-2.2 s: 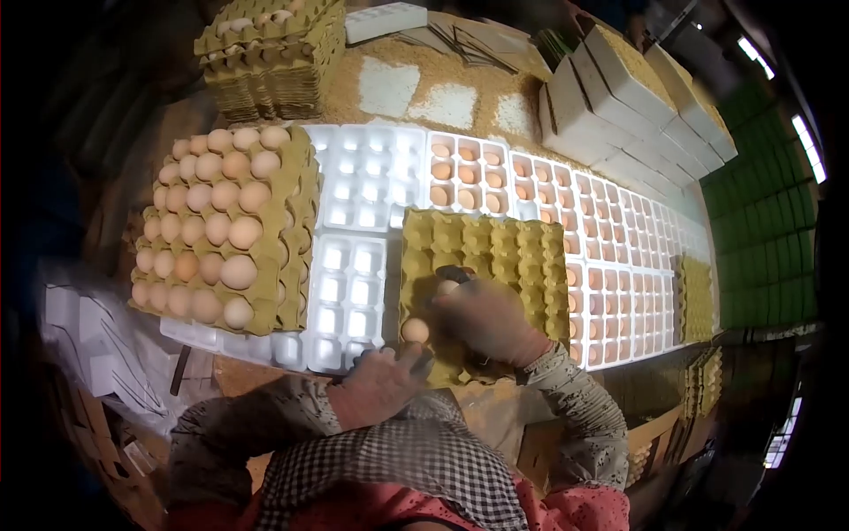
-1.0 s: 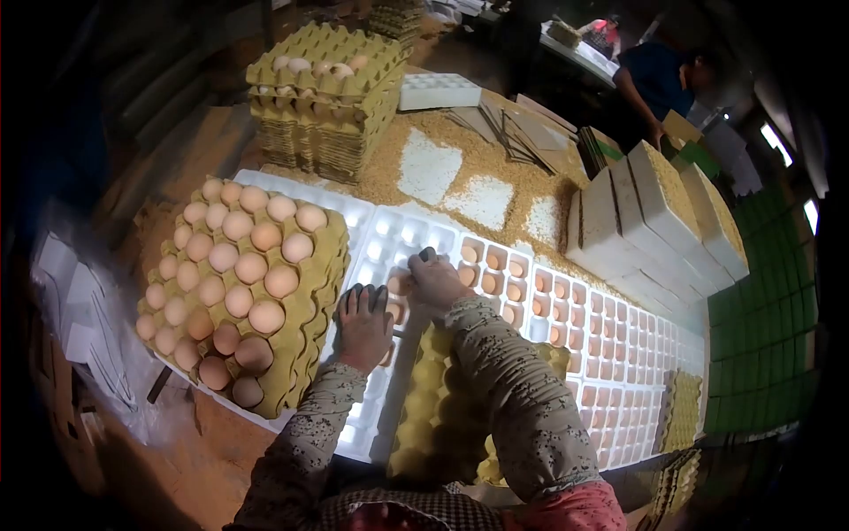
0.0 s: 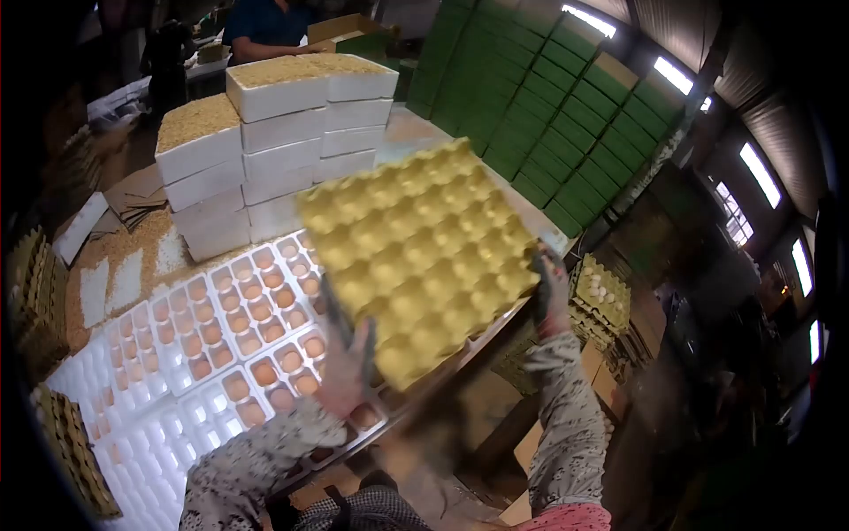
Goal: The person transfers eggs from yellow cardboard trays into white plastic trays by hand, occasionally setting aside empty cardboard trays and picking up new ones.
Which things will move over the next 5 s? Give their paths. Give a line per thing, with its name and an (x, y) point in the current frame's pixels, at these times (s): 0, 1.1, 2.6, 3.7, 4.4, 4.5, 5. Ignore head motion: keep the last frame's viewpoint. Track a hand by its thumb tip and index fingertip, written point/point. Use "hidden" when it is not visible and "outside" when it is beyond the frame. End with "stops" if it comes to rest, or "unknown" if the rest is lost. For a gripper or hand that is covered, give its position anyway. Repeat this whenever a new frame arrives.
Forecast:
yellow cardboard egg tray: (418, 259) (433, 275) stops
yellow cardboard egg tray: hidden hidden (142, 471) (159, 475) stops
left hand: (359, 342)/(348, 320) (146, 419)/(129, 397) (108, 495)/(100, 474) (172, 507)/(164, 495) (153, 369)/(152, 363) (146, 330)/(149, 326) (119, 393)/(114, 369)
right hand: (538, 259)/(535, 248) (530, 250)/(530, 236) (162, 499)/(169, 474) (182, 478)/(166, 443) (170, 380)/(171, 360) (163, 373)/(160, 353) (156, 418)/(141, 400)

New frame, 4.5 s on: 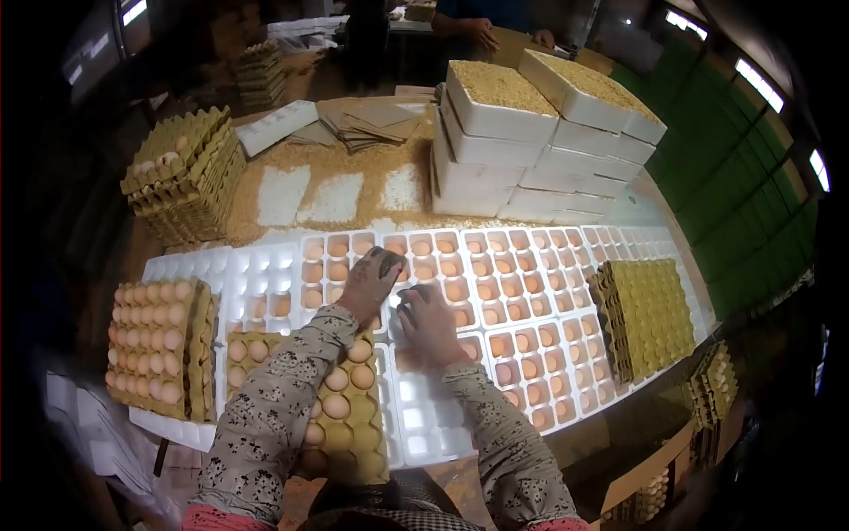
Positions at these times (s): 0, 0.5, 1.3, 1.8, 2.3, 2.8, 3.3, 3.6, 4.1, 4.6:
brown egg: hidden hidden hidden hidden hidden hidden hidden hidden (261, 347) (416, 428)
left hand: (395, 265)/(394, 261) (329, 319)/(330, 290) (336, 392)/(348, 358) (266, 313)/(268, 286) (295, 329)/(294, 312) (263, 324)/(261, 312) (254, 343)/(258, 318) (262, 373)/(258, 342) (253, 360)/(256, 325) (412, 436)/(426, 406)
right hand: (400, 314)/(404, 293) (358, 354)/(345, 330) (363, 387)/(361, 359) (323, 364)/(327, 327) (269, 276)/(271, 260) (280, 329)/(277, 311) (312, 367)/(299, 337) (307, 357)/(302, 331) (314, 417)/(317, 402) (433, 399)/(438, 374)

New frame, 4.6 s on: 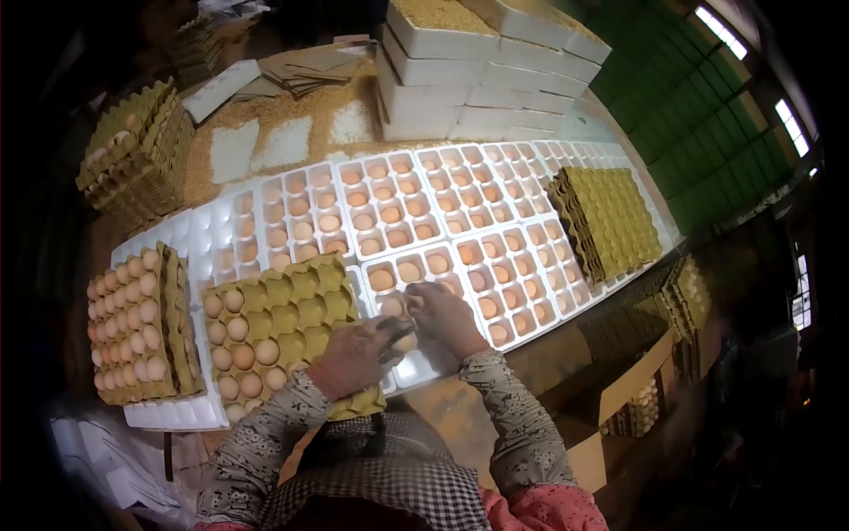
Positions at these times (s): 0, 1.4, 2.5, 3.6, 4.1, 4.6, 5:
brown egg: hidden (260, 397) (402, 309) hidden hidden hidden hidden
brown egg: hidden hidden hidden hidden (179, 290) (211, 329) (121, 211)
brown egg: hidden hidden hidden hidden (233, 302) (224, 324) hidden
left hand: (399, 348)/(408, 313) (208, 367)/(214, 342) (190, 319)/(180, 288) (207, 321)/(208, 296) (179, 289)/(192, 282) (205, 337)/(212, 316) (119, 211)/(125, 195)
right hand: (412, 313)/(413, 287) (282, 414)/(275, 390) (395, 328)/(393, 283) (234, 311)/(217, 287) (232, 332)/(226, 301) (232, 332)/(222, 307) (191, 247)/(189, 224)

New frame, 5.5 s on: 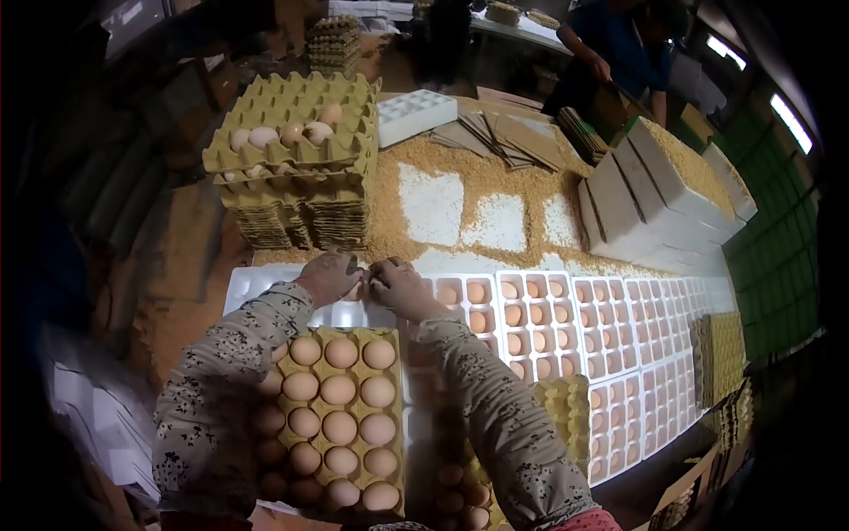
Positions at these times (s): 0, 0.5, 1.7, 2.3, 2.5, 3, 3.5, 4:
yellow cardboard egg tray: (511, 451) (511, 451) (511, 451) (511, 451) (511, 451) (511, 451) (510, 458) (551, 445)
brown egg: hidden hidden (449, 492) (311, 522) (323, 503) (321, 503) (321, 503) hidden
brown egg: hidden hidden hidden (401, 529) (354, 503) (353, 505) (353, 505) hidden
brown egg: (531, 505) (531, 505) (531, 505) (531, 505) (531, 505) (531, 505) (588, 488) (647, 462)
left hand: (360, 274)/(348, 264) (383, 399)/(400, 365) outside/(454, 518) outside/(304, 525) (315, 517)/(316, 506) (295, 519)/(285, 505) (421, 530)/(427, 506) (495, 497)/(489, 469)
right hand: (370, 282)/(376, 270) (517, 485)/(505, 472) (498, 486)/(489, 467) outside/(408, 528) outside/(368, 507) outside/(407, 521) (521, 520)/(533, 504) (667, 466)/(650, 445)

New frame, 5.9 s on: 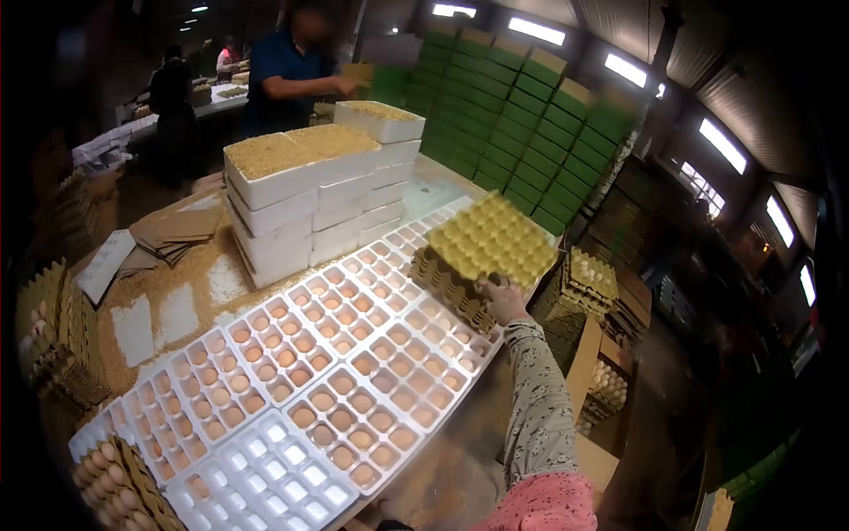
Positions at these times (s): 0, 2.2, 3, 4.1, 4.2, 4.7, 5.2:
yellow cardboard egg tray: (491, 242) (477, 268) stops
yellow cardboard egg tray: (117, 494) (359, 340) (208, 482) outside stops
yellow cardboard egg tray: (131, 496) (355, 356) (344, 364) stops
right hand: (487, 301)/(482, 278) (427, 313)/(417, 318) (294, 483)/(280, 433) outside/(201, 525) outside/(184, 511) (221, 487)/(215, 456) (230, 439)/(220, 418)

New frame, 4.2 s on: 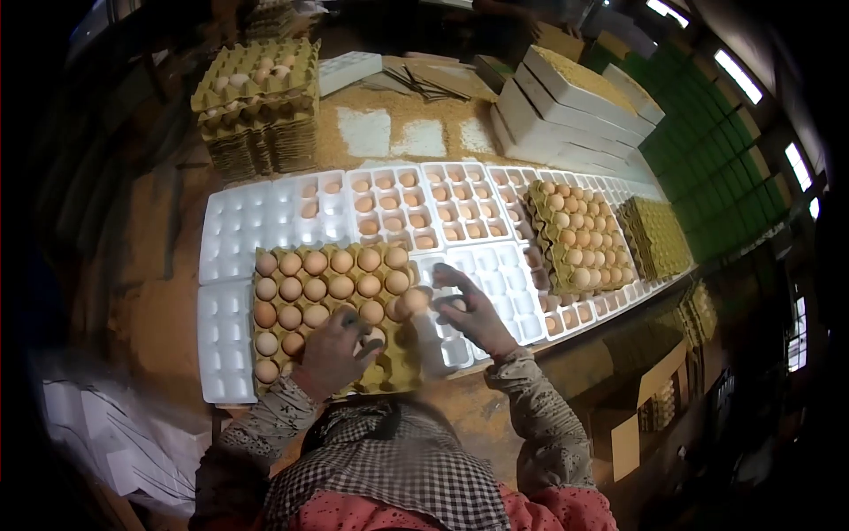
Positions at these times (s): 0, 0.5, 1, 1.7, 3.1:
left hand: (371, 347)/(366, 324) (414, 318)/(414, 283) (487, 299)/(485, 274) (346, 260)/(345, 230) (454, 314)/(458, 277)
right hand: (429, 312)/(427, 278) (477, 271)/(493, 243) (472, 245)/(474, 225) (403, 268)/(388, 239) (509, 287)/(510, 266)

